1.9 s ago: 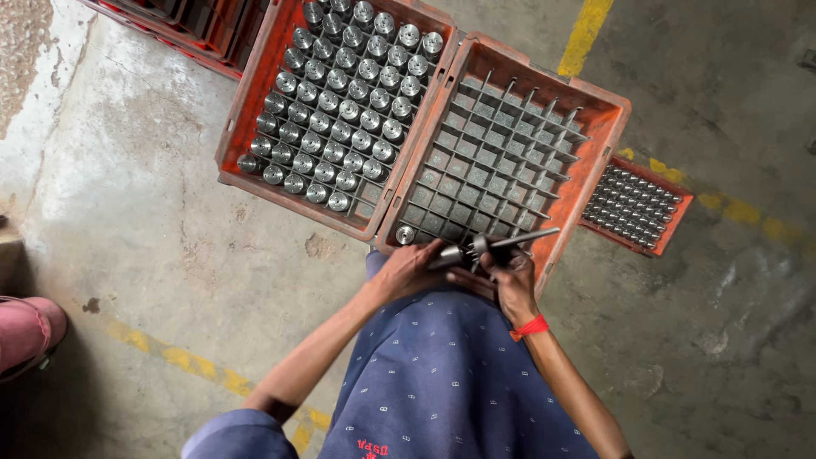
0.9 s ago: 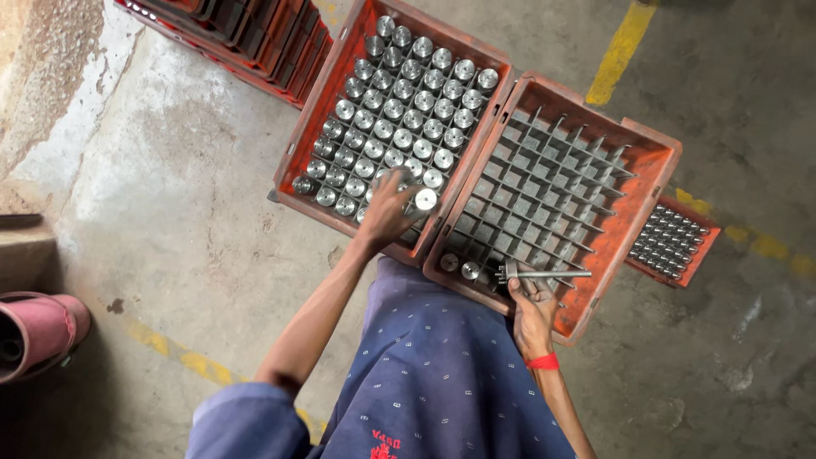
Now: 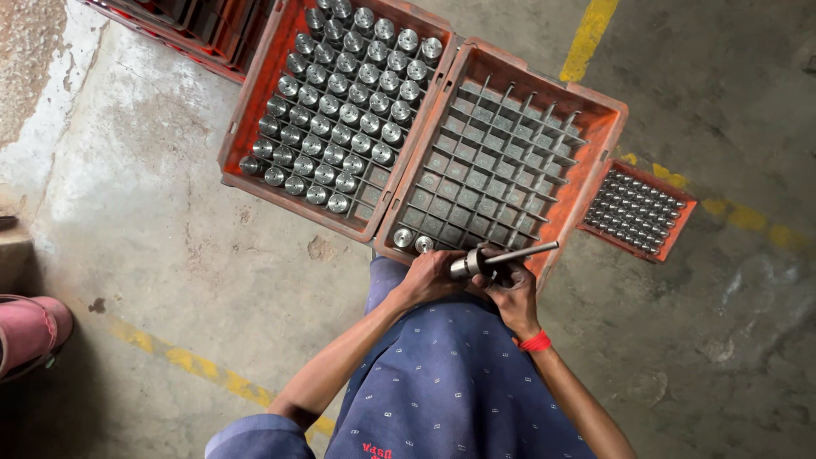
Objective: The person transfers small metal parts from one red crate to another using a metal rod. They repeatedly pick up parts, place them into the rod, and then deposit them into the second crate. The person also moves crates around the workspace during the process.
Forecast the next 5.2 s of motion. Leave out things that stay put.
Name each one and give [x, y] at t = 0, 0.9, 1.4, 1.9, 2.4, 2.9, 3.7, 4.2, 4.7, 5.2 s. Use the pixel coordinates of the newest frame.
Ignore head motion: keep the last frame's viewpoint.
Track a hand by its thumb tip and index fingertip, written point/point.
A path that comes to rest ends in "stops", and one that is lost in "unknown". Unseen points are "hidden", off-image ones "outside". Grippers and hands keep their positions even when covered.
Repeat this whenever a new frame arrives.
metal pin gauge with rod handle: [500, 258] [517, 257] [504, 254] [507, 240] [513, 258] [544, 257] [516, 260] [510, 246] [513, 266] [544, 266]
steel cylindrical part: [460, 266] [447, 254] stops
steel cylindrical part: [381, 153] [381, 153] [382, 161] [453, 253] [471, 276] [462, 268] [467, 262] stops
steel cylindrical part: [390, 133] [390, 133] [390, 133] [390, 133] [390, 133] [390, 133] [392, 138] [451, 257] [474, 280] [488, 276]
left hand: [464, 284]/[469, 258] [399, 209]/[402, 202] [394, 177]/[383, 156] [459, 265]/[455, 248] [480, 295]/[478, 265] [445, 278]/[467, 265] [404, 160]/[392, 132] [453, 274]/[459, 250] [479, 301]/[480, 277] [461, 284]/[480, 278]
right hand: [475, 278]/[483, 253] [498, 266]/[504, 249] [484, 261]/[490, 245] [481, 257]/[489, 235] [499, 280]/[499, 254] [524, 271]/[534, 252] [497, 268]/[502, 250] [487, 266]/[492, 246] [498, 287]/[500, 262] [524, 285]/[533, 270]

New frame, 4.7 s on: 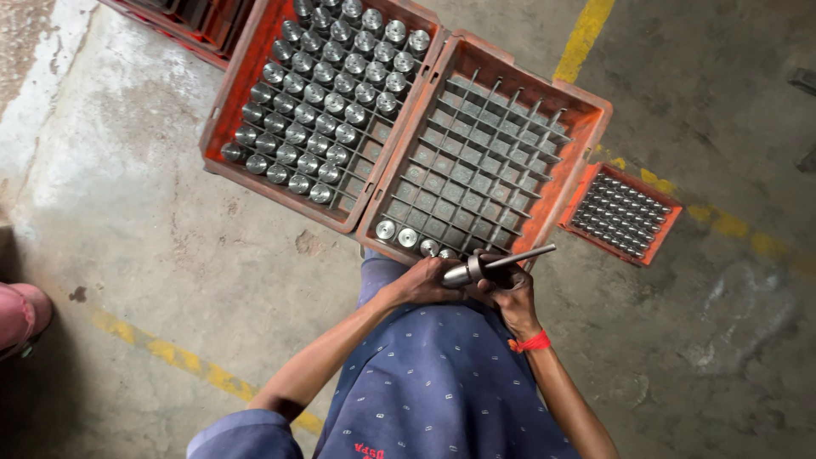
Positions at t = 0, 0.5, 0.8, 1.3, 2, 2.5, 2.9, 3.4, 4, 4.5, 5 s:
metal pin gauge with rod handle: [497, 263] [528, 265] [514, 262] [493, 254] [482, 260] [552, 268] [541, 274] [500, 241] [479, 234] [485, 248] [520, 248]
steel cylindrical part: [456, 275] [470, 271] stops
steel cylindrical part: [337, 154] [337, 154] [337, 154] [328, 163] [445, 267] [484, 274] [496, 281] hidden hidden hidden hidden
steel cylindrical part: [329, 173] [329, 173] [329, 173] [329, 173] [329, 173] [329, 173] [329, 173] [334, 175] [405, 230] [441, 258] [397, 207]
left hand: [461, 297]/[464, 273] [445, 280]/[464, 274] [370, 187]/[368, 169] [342, 180]/[324, 154] [450, 286]/[453, 258] [462, 286]/[490, 273] [411, 244]/[420, 236] [350, 187]/[339, 173] [424, 245]/[419, 230] [446, 278]/[449, 251] [394, 235]/[408, 214]
right hand: [481, 283]/[484, 258] [508, 283]/[518, 268] [495, 270]/[504, 253] [475, 262]/[479, 243] [460, 280]/[468, 254] [527, 277]/[535, 256] [517, 286]/[527, 263] [482, 251]/[488, 235] [456, 252]/[464, 229] [465, 266]/[471, 245] [501, 254]/[509, 242]

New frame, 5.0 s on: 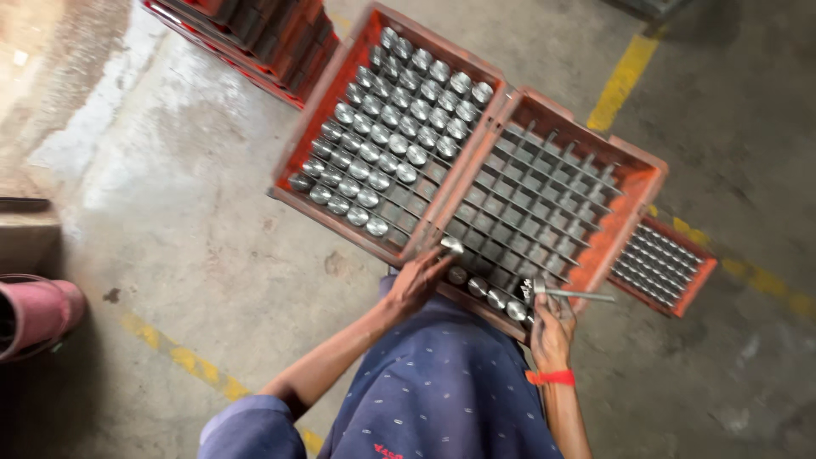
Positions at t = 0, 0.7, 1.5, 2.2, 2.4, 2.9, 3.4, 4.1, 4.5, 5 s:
metal pin gauge with rod handle: [558, 292] [532, 280] [549, 306] [555, 286] [547, 290] [532, 288] [531, 273] [563, 289] [554, 302] [537, 294]
steel cylindrical part: [376, 226] [380, 224] [512, 319] [463, 260] [469, 257] stops
steel cylindrical part: [405, 172] [405, 172] [405, 172] [405, 172] [405, 172] [409, 178] [464, 266] [486, 279] [487, 268] [487, 268]
left hand: [436, 269]/[452, 250] [384, 226]/[374, 214] [505, 329]/[505, 308] [453, 273]/[468, 255] [426, 236]/[429, 225] [421, 191]/[414, 169] [475, 280]/[474, 266] [478, 295]/[485, 266] [434, 243]/[442, 234] [406, 173]/[388, 156]
right hand: [539, 296]/[547, 284] [513, 282]/[519, 268] [524, 324]/[530, 297] [538, 294]/[548, 280] [527, 295]/[532, 284] [516, 293]/[520, 281] [507, 289]/[512, 272] [540, 302]/[549, 282] [535, 311]/[545, 296] [518, 296]/[521, 290]

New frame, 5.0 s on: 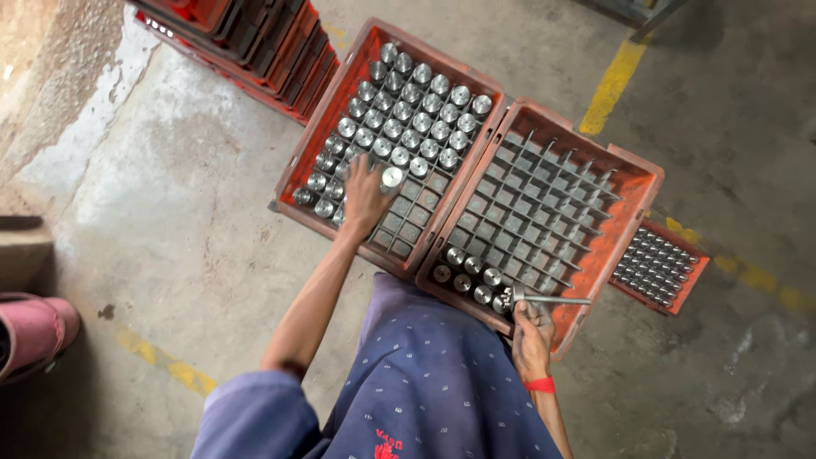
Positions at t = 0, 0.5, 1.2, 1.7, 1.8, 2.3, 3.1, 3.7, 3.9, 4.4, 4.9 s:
metal pin gauge with rod handle: [538, 298] [534, 277] [578, 299] [564, 304] [557, 300] [535, 288] [548, 305] [609, 319] [592, 322] [543, 299] [543, 285]
steel cylindrical part: [391, 179] [472, 275] [504, 293] [509, 285] stops
steel cylindrical part: [380, 192] [380, 192] [380, 192] [380, 192] [380, 192] [370, 188] [510, 314] [527, 298] stops
steel cylindrical part: [370, 209] [370, 209] [370, 209] [370, 209] [370, 209] [370, 209] [370, 209] [370, 209] [370, 209] [370, 213] [487, 293]
left hand: [406, 183]/[388, 166] [477, 286]/[479, 269] [491, 307]/[500, 277] [402, 225]/[403, 209] [384, 209]/[374, 185] [386, 211]/[382, 186] [510, 333]/[514, 301] [496, 307]/[523, 297] [428, 261]/[438, 243] [377, 223]/[364, 202] [487, 307]/[492, 292]
right hand: [520, 301]/[523, 295] [509, 291]/[514, 274] [555, 314]/[562, 292] [545, 313]/[553, 301] [541, 305]/[546, 294] [519, 297]/[521, 282] [528, 316]/[532, 298] [583, 324]/[597, 309] [567, 328]/[577, 313] [526, 309]/[531, 293] [520, 300]/[524, 285]

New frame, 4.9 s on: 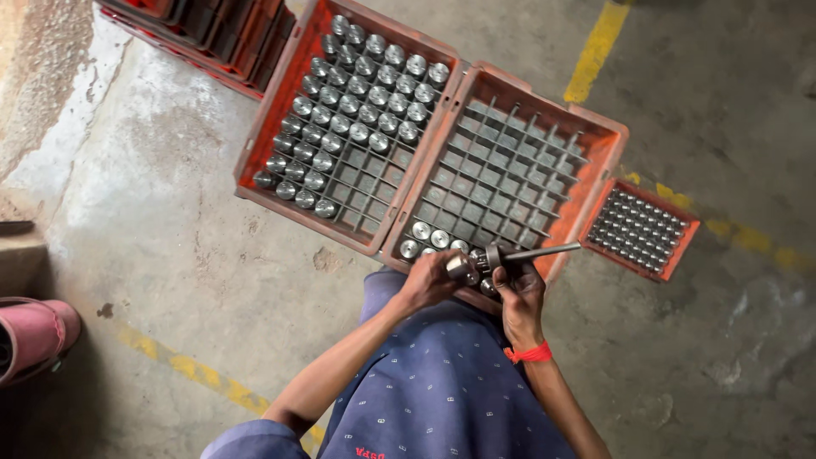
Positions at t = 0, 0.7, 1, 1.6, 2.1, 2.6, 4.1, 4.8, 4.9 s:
metal pin gauge with rod handle: [518, 255] [589, 279] [577, 300] [590, 215] [590, 214] [622, 270] [489, 259] [504, 259] [509, 257]
steel cylindrical part: [458, 266] [510, 277] [522, 275] stops
steel cylindrical part: [379, 142] [379, 142] [379, 142] [379, 142] [379, 142] [379, 142] [456, 275] [467, 273] [465, 270]
left hand: [463, 281]/[468, 266] [485, 294]/[510, 266] [456, 268]/[461, 254] [270, 177]/[235, 176] [265, 176]/[233, 179] [345, 163]/[339, 143] [460, 295]/[462, 275] [471, 294]/[473, 271] [471, 290]/[470, 262]
right hand: [494, 272]/[499, 257] [566, 286]/[574, 275] [574, 297]/[575, 289] [568, 209]/[581, 200] [569, 208]/[587, 194] [614, 254]/[604, 244] [467, 283]/[470, 244] [478, 281]/[483, 250] [488, 273]/[493, 245]

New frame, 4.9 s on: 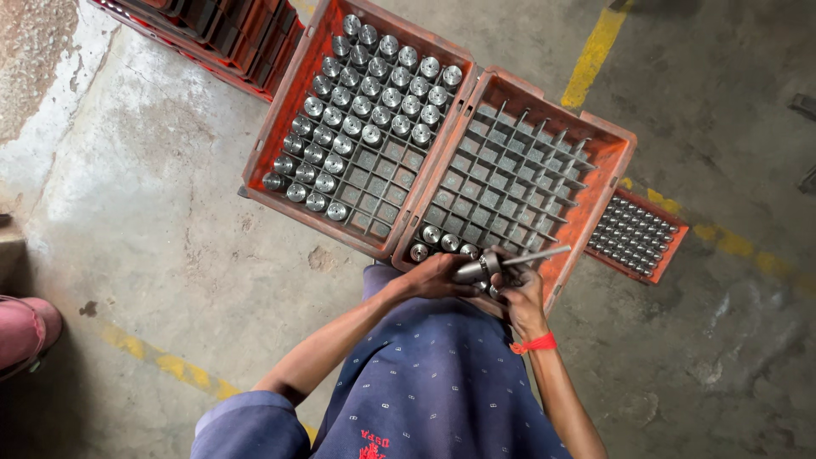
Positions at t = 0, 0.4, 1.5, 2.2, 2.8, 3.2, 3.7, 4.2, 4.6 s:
metal pin gauge with rod handle: [513, 260] [550, 257] [501, 257] [535, 265] [529, 277] [512, 266] [503, 249] [498, 263] [564, 261]
steel cylindrical part: [469, 273] [440, 213] stops
steel cylindrical part: [337, 210] [337, 210] [429, 235] [462, 258] [449, 197] stops
steel cylindrical part: [371, 134] [371, 134] [371, 134] [371, 134] [371, 134] [375, 136] [435, 235] [464, 278] [456, 194]
left hand: [474, 293]/[473, 265] [434, 239]/[446, 215] [445, 245]/[436, 229] [465, 276]/[469, 243] [391, 181]/[399, 163] [388, 149]/[377, 123] [447, 248]/[443, 230] [465, 299]/[463, 273] [454, 211]/[451, 183]
right hand: [492, 276]/[496, 248] [527, 262]/[536, 242] [478, 272]/[486, 247] [513, 275]/[521, 252] [508, 282]/[519, 265] [490, 270]/[499, 253] [478, 266]/[486, 241] [481, 284]/[481, 258] [544, 268]/[549, 252]

